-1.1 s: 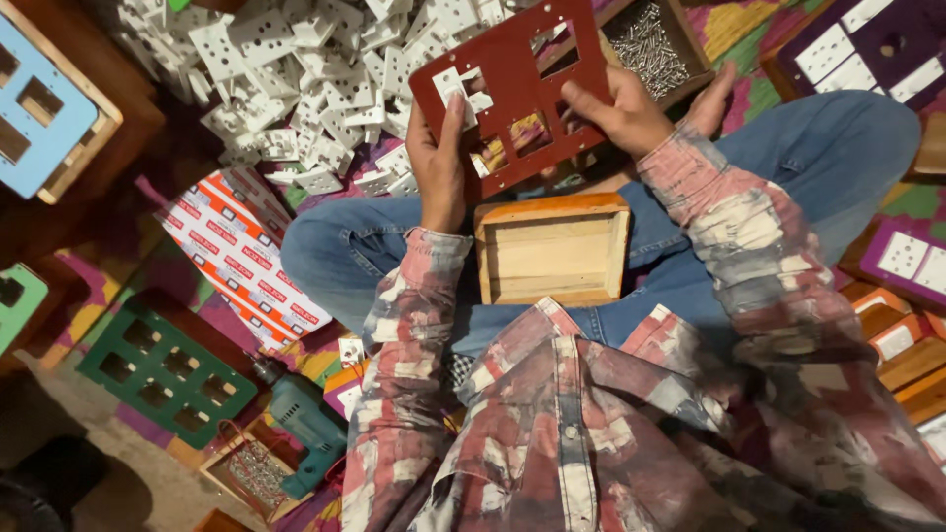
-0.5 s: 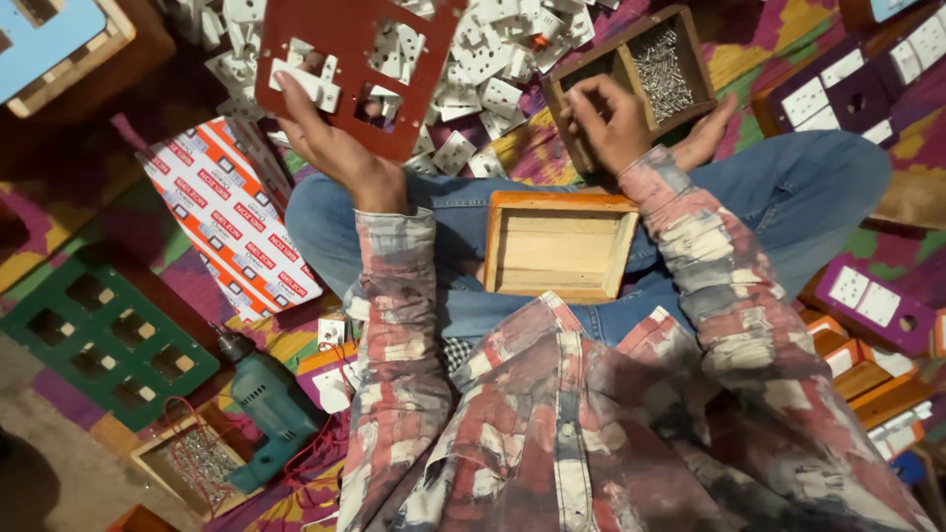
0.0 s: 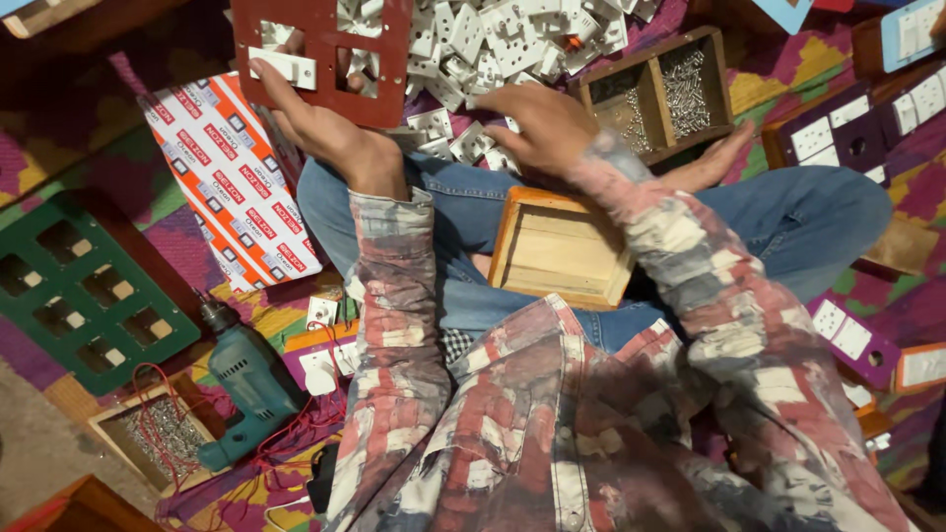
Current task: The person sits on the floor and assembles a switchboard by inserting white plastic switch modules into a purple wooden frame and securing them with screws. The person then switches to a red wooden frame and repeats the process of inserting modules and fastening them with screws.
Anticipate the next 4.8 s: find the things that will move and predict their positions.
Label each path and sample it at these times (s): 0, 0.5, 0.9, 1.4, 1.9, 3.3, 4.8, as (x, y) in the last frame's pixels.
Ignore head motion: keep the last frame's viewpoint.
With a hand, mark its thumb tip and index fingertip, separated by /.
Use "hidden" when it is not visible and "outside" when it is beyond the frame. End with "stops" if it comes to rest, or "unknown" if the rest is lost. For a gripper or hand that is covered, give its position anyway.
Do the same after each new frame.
red switchboard faceplate: (324, 33) (343, 21) (359, 21) (482, 46) (556, 73) (585, 102) (563, 95)
white switch module: (284, 68) (298, 65) (308, 57) (416, 54) (512, 89) (526, 104) (497, 90)
white switch module: hidden hidden (497, 123) (618, 92) (555, 103) (546, 97) (519, 86)
left hand: (263, 81)/(269, 47) (269, 65)/(294, 39) (278, 53)/(312, 34) (401, 37)/(413, 24) (514, 93)/(508, 70) (548, 123)/(517, 71) (518, 99)/(483, 55)
right hand: (492, 130)/(484, 102) (472, 94)/(460, 76) (520, 106)/(509, 86) (633, 101)/(638, 66) (577, 109)/(581, 89) (558, 115)/(576, 114) (656, 120)/(655, 111)

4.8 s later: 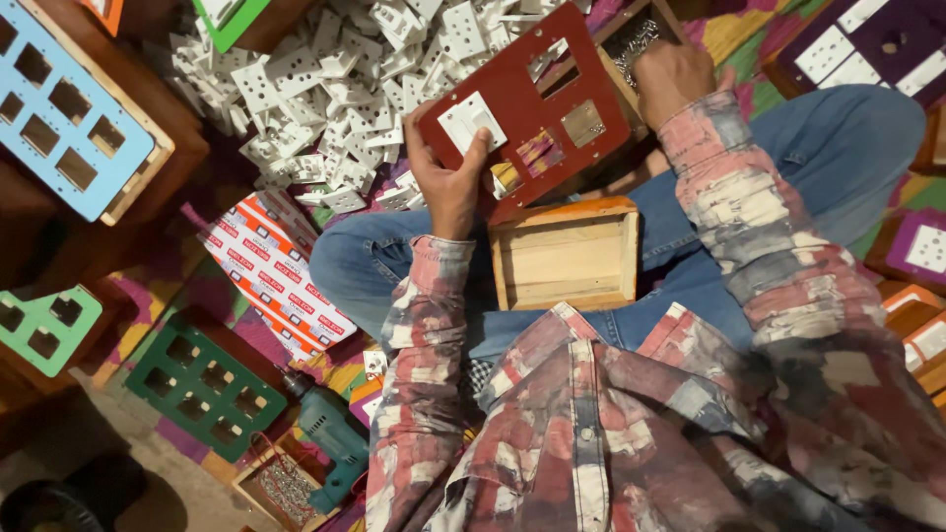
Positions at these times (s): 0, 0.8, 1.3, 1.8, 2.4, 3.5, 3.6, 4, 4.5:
red switchboard faceplate: (525, 112) (529, 116) (529, 120) (536, 131) (549, 132) (571, 110) (571, 111) (529, 98) (372, 97)
white switch module: (463, 130) (471, 131) (476, 134) (490, 139) (501, 146) hidden hidden hidden hidden
white switch module: (482, 120) (489, 120) (495, 123) (507, 128) (519, 135) (523, 104) (524, 105) (477, 111) hidden
small metal screw: hidden hidden (553, 106) (505, 120) hidden hidden hidden hidden hidden
left hand: (484, 132)/(441, 105) (492, 132)/(451, 106) (500, 137)/(458, 106) (515, 140)/(474, 107) (522, 148)/(487, 109) (577, 183)/(502, 83) (578, 185)/(503, 83) (547, 189)/(462, 90) (398, 179)/(408, 110)
right hand: (655, 89)/(651, 81) (642, 51)/(645, 47) (583, 90)/(567, 88) (518, 108)/(520, 102) (521, 121)/(549, 47) (613, 61)/(606, 55) (614, 63)/(607, 57) (643, 72)/(583, 65) (581, 109)/(574, 95)

